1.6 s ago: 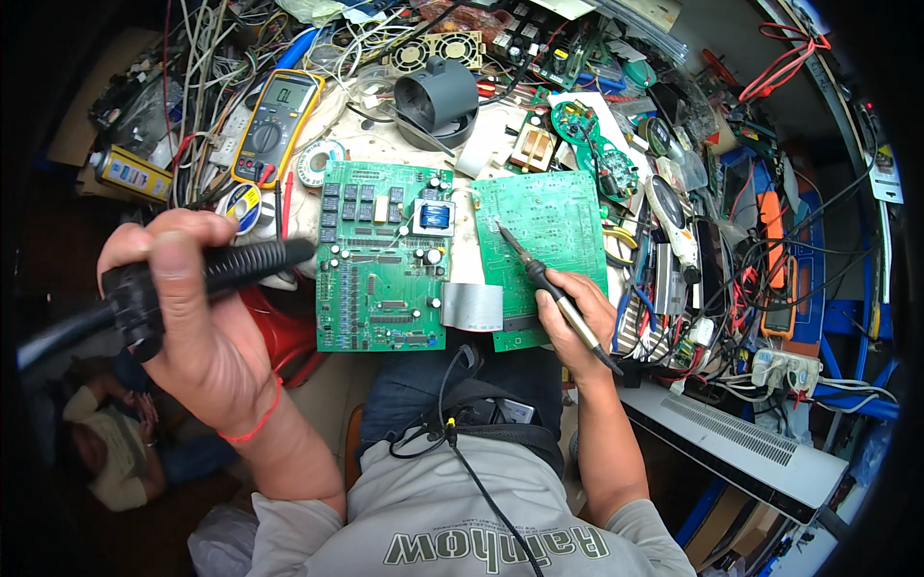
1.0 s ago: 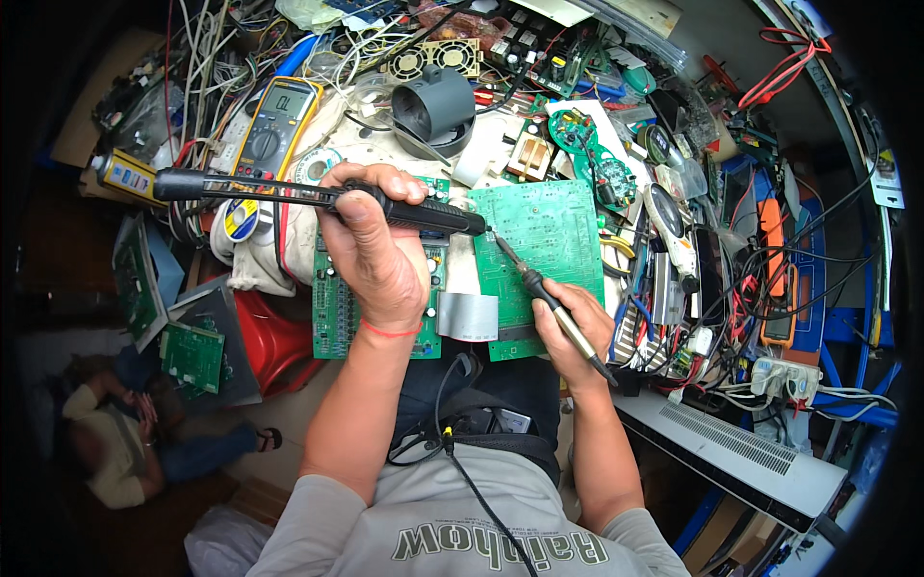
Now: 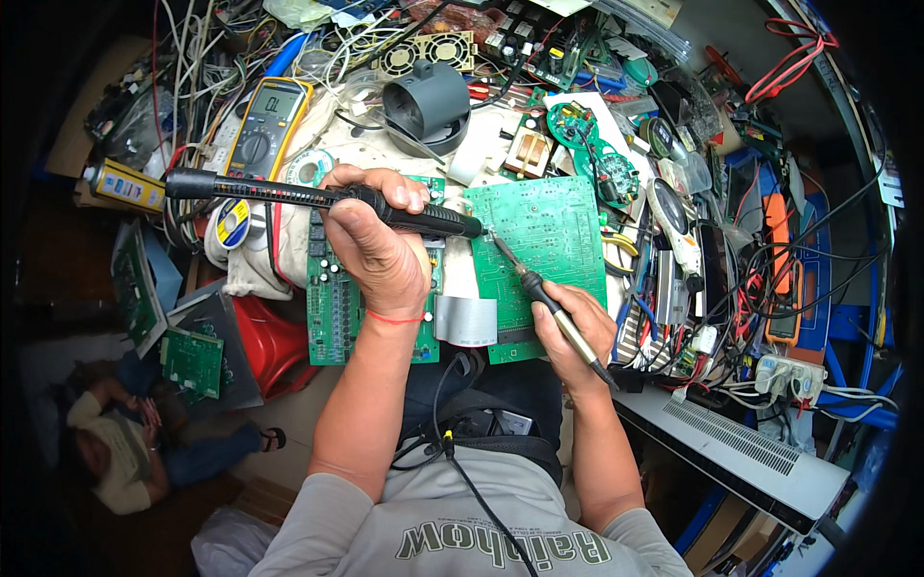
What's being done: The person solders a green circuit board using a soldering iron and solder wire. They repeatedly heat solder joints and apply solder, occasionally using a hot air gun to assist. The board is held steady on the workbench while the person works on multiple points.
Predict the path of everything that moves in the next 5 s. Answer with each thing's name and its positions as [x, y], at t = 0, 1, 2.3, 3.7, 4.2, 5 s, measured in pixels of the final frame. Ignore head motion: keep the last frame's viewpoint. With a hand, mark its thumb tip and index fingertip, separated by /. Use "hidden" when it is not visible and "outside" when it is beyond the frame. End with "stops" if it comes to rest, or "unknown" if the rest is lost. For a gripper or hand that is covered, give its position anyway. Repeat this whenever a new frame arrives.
black desoldering pump: [339, 201] [348, 192] [418, 423] [393, 257] [403, 275] [461, 248]
soldering iron: [549, 304] hidden [618, 342] [594, 309] [547, 316] [545, 311]
left hand: [328, 214]/[361, 169] [353, 210]/[375, 165] [425, 405]/[402, 393] [371, 266]/[374, 236] [392, 275]/[393, 251] [438, 252]/[444, 232]

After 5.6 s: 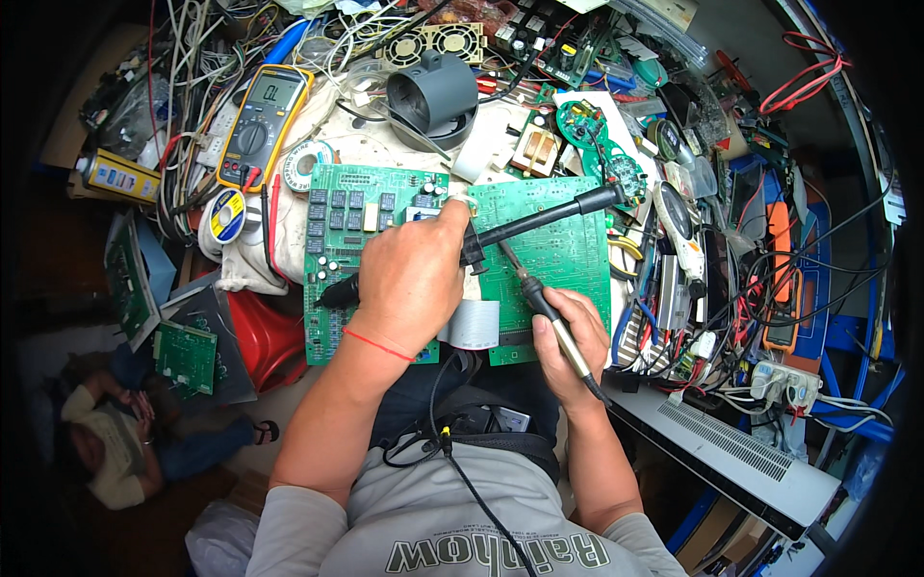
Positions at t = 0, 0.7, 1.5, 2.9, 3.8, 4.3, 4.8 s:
black desoldering pump: [466, 247] [466, 246] [469, 243] [193, 318] [336, 195] [342, 189] [346, 184]
left hand: [444, 254]/[451, 230] [444, 255]/[451, 226] [446, 250]/[448, 227] [254, 277]/[221, 250] [327, 219]/[373, 161] [335, 213]/[379, 159] [339, 206]/[381, 156]

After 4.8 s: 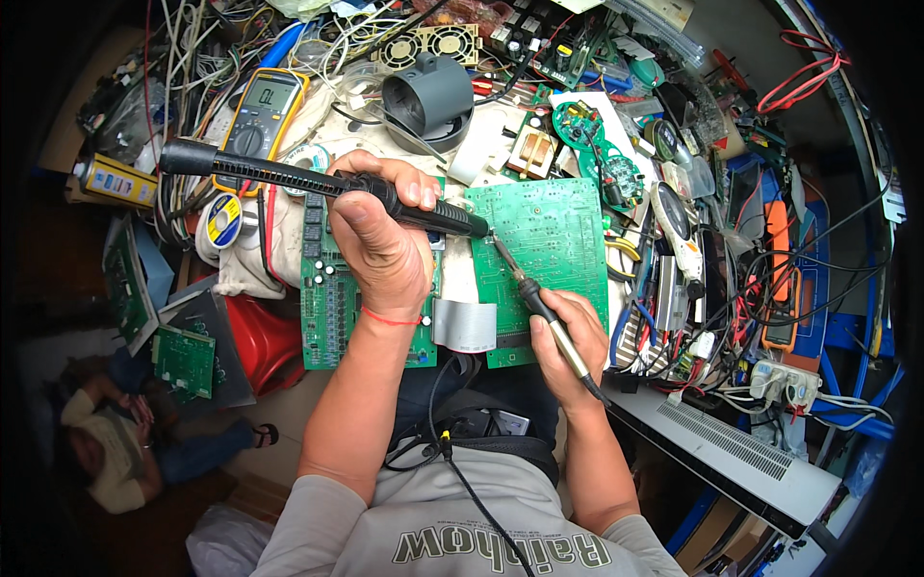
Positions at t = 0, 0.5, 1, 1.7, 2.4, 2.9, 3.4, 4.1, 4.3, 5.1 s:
black desoldering pump: [341, 189] [346, 197] [342, 188] [442, 447] [417, 432] [225, 313] [355, 270] [457, 241] stops
soldering iron: [546, 313] [543, 315] [544, 315] [581, 381] [579, 355] [548, 319] [551, 316] [548, 315] [546, 314] [538, 318]
left hand: [334, 212]/[376, 160] [352, 223]/[386, 170] [348, 197]/[386, 162] [433, 423]/[428, 425] [409, 416]/[405, 413] [171, 357]/[222, 262] [352, 279]/[336, 257] [441, 255]/[437, 226] stops
right hand: [533, 319]/[545, 293] [529, 321]/[543, 295] [530, 323]/[543, 295] [627, 411]/[588, 355] [582, 386]/[572, 332] [533, 324]/[545, 297] [536, 322]/[549, 293] [534, 322]/[546, 293] [532, 321]/[544, 293] [526, 323]/[534, 296]

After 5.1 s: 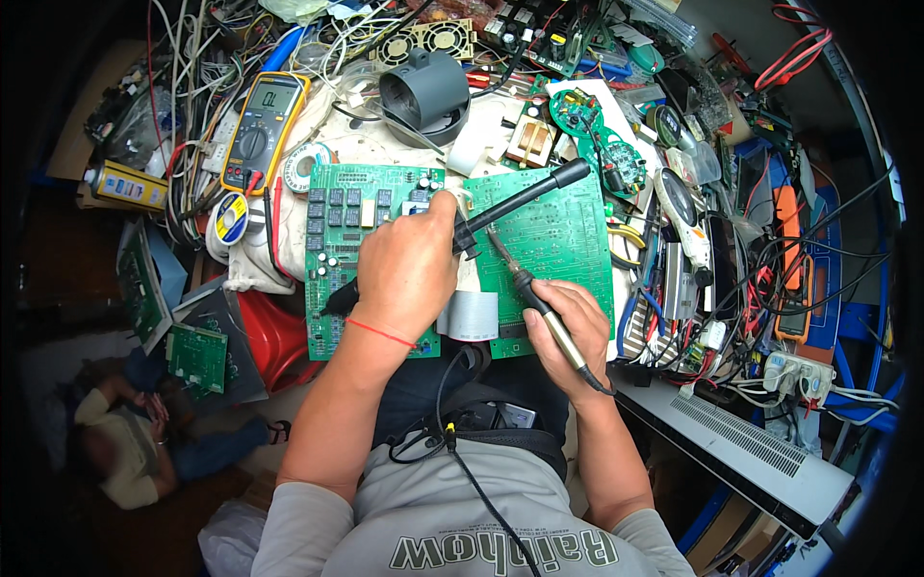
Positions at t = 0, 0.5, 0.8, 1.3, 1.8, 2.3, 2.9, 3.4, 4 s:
black desoldering pump: [462, 232] [464, 233] [466, 233] [469, 231] [372, 227] [283, 217] [330, 200] stops
left hand: [441, 250]/[437, 218] [446, 249]/[439, 219] [448, 248]/[440, 217] [449, 246]/[441, 217] [394, 239]/[363, 215] [283, 245]/[311, 158] [355, 223]/[365, 164] stops

